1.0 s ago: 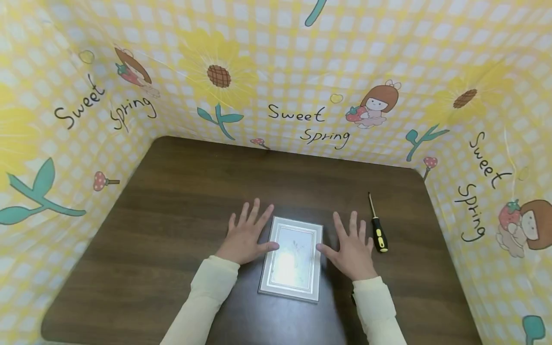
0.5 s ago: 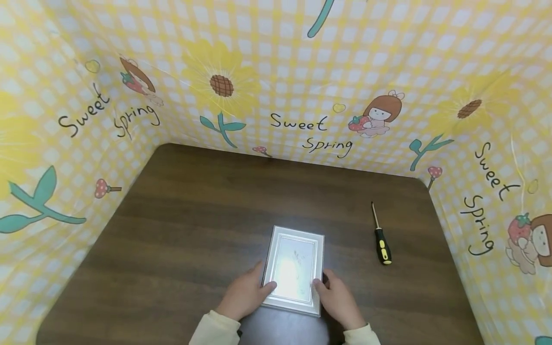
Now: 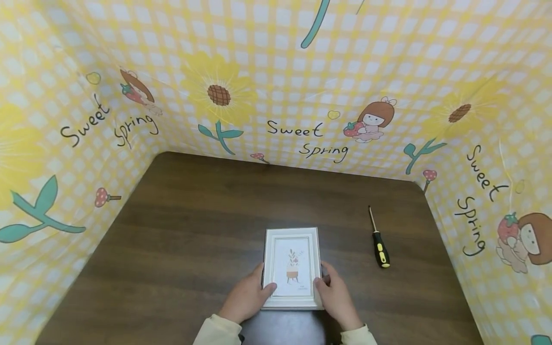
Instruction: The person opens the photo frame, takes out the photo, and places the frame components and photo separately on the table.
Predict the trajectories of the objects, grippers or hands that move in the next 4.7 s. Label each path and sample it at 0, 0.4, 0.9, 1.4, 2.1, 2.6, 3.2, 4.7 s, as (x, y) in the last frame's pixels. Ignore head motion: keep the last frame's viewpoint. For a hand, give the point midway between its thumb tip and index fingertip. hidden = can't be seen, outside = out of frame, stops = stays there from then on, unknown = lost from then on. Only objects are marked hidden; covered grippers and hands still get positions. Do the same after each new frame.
white photo frame: (292, 268) (291, 263) (288, 255) (283, 243) (293, 245) (295, 245) (294, 253) (293, 258)
photo of a potted plant: (292, 266) (292, 257) (283, 243) hidden hidden hidden hidden hidden
left hand: (261, 270) (286, 252) (294, 241) (282, 238) (276, 230) (265, 233) (267, 247) (264, 250)
right hand: (309, 267) (307, 262) (297, 261) (293, 261) (301, 261) (302, 264) (306, 267) (349, 242)

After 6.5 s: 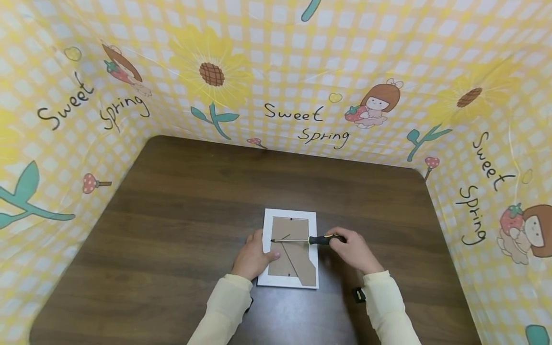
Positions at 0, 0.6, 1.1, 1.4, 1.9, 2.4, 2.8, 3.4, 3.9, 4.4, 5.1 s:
black and yellow screwdriver: (316, 241) (314, 238) (314, 236) (312, 235) (308, 229) (299, 223) (291, 222) (280, 221) (271, 218) (274, 218) (310, 225)
right hand: (319, 239) (316, 236) (313, 234) (310, 232) (307, 222) (296, 216) (283, 212) (271, 211) (261, 210) (265, 211) (301, 204)

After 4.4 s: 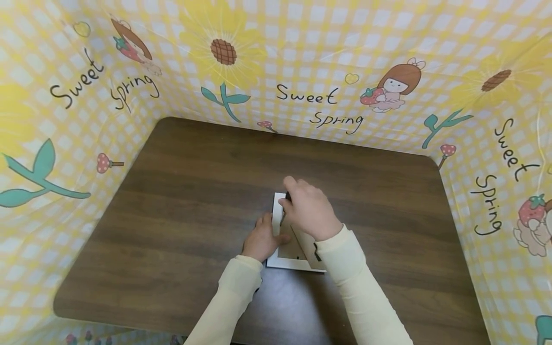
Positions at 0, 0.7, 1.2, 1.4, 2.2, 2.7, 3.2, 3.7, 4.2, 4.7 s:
black and yellow screwdriver: (286, 204) (320, 211) (312, 212) (311, 210) (308, 210) (310, 210) (306, 212) (307, 231) (310, 255) (320, 232)
right hand: (276, 196) (312, 191) (303, 190) (303, 189) (300, 191) (301, 190) (296, 193) (294, 227) (296, 257) (305, 238)

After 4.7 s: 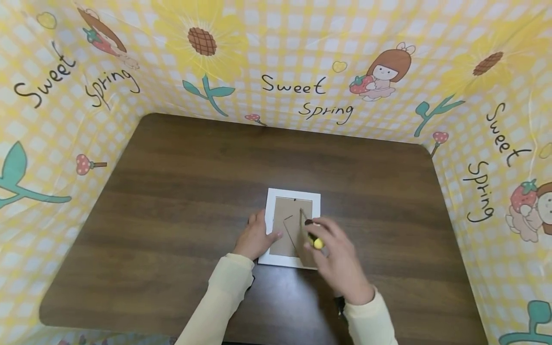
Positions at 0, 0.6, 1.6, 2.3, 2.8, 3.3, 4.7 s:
black and yellow screwdriver: (310, 228) (294, 237) (287, 237) (295, 230) (299, 215) (303, 198) (320, 201)
right hand: (295, 236) (278, 256) (271, 257) (280, 247) (288, 220) (293, 197) (307, 194)

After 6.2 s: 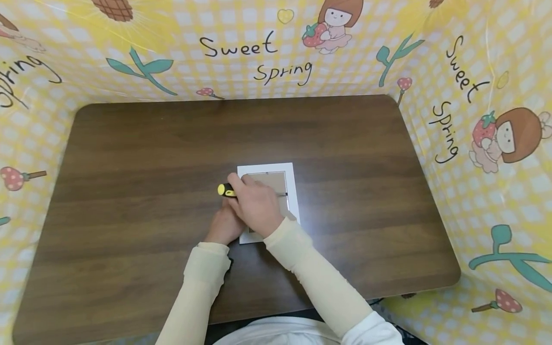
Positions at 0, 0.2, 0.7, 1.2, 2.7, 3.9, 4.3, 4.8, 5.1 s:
white photo frame: (269, 202) (269, 202) (269, 202) (269, 202) (265, 202) (264, 204) (264, 202) (258, 202) (255, 201)
black and yellow screwdriver: (246, 192) (255, 187) (285, 173) (295, 173) (343, 191) stops
left hand: (237, 204) (244, 198) (246, 196) (245, 196) (242, 198) (234, 199) (239, 201) (269, 213) (264, 211)
right hand: (221, 191) (233, 186) (267, 169) (282, 167) (275, 194) (277, 202) (276, 200) (272, 200) (266, 200)

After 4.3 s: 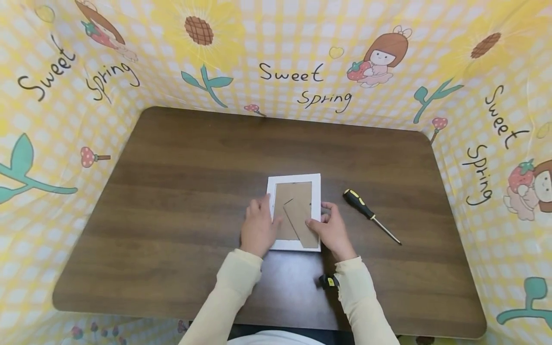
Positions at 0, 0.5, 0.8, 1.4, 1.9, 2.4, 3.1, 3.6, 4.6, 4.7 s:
white photo frame: (293, 212) (290, 210) (288, 209) (281, 198) (281, 199) (297, 202) (303, 211) (306, 210) (309, 205) (308, 204)
photo of a potted plant: hidden hidden hidden hidden (283, 195) (298, 201) (303, 210) stops
left hand: (270, 207) (299, 221) (295, 219) (278, 200) (262, 191) (263, 197) (268, 212) (271, 210) (274, 205) (274, 204)
right hand: (304, 212) (302, 210) (298, 209) (294, 208) (297, 212) (304, 210) (312, 216) (315, 215) (318, 212) (317, 210)

